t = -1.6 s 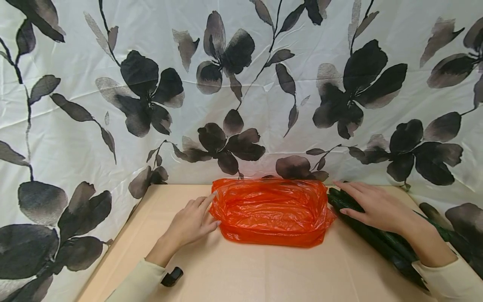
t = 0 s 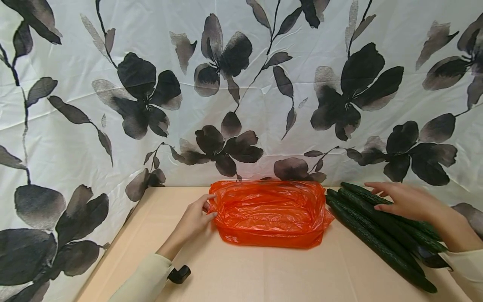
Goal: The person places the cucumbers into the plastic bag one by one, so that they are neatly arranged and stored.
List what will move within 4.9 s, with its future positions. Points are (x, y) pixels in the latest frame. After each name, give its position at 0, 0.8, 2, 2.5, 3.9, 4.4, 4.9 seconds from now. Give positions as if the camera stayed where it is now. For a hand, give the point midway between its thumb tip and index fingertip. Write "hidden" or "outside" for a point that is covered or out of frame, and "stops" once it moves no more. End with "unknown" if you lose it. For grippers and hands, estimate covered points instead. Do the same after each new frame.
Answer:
short dark green cucumber: (379, 218) (379, 218) (378, 216) (378, 216) (364, 204) (344, 190) (321, 185)
right hand: (370, 198) (369, 210) (371, 212) (373, 214) (361, 200) (342, 190) (320, 186)

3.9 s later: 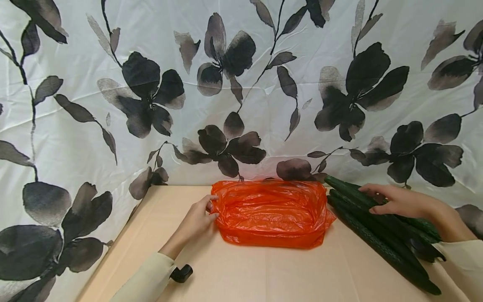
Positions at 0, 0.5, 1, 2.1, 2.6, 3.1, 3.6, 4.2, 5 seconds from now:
short dark green cucumber: (368, 204) (346, 190) (324, 185) (291, 187) (280, 190) (277, 201) (274, 211) (271, 219) (269, 222)
right hand: (364, 200) (344, 190) (322, 185) (286, 188) (276, 190) (273, 201) (270, 212) (267, 220) (264, 224)

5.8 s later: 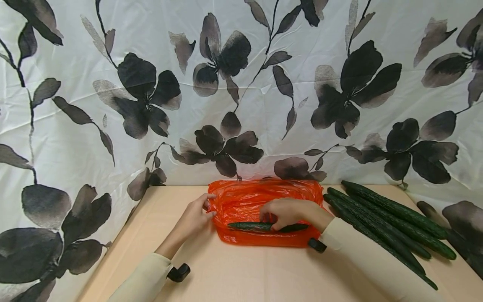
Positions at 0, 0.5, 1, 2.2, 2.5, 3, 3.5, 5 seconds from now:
right hand: (264, 229) (267, 232) (271, 231) (275, 230) (276, 231) (276, 231) (278, 236) (311, 219)

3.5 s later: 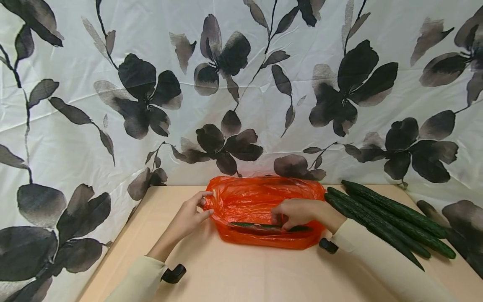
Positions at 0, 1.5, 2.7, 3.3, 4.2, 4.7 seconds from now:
right hand: (279, 231) (311, 213) (355, 201) (368, 193) (378, 197) (381, 198)

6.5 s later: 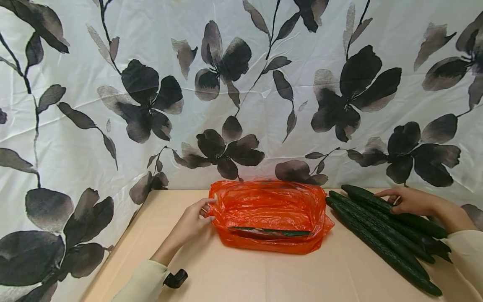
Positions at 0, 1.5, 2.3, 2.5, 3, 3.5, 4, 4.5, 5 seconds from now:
tapered dark green cucumber: (395, 211) (396, 217) (372, 204) (365, 202) (346, 197) (331, 196) (319, 197) (308, 198) (296, 198)
right hand: (385, 205) (389, 214) (365, 200) (358, 198) (340, 195) (325, 195) (315, 197) (305, 197) (294, 198)

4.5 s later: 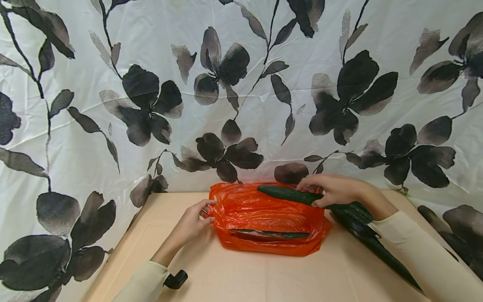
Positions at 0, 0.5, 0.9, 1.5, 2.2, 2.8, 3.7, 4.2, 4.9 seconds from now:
tapered dark green cucumber: (306, 199) (295, 199) (284, 200) (270, 201) (267, 209) (269, 218) (269, 224) stops
right hand: (304, 199) (293, 199) (284, 201) (271, 202) (268, 211) (270, 220) (267, 227) (265, 228) (276, 225)

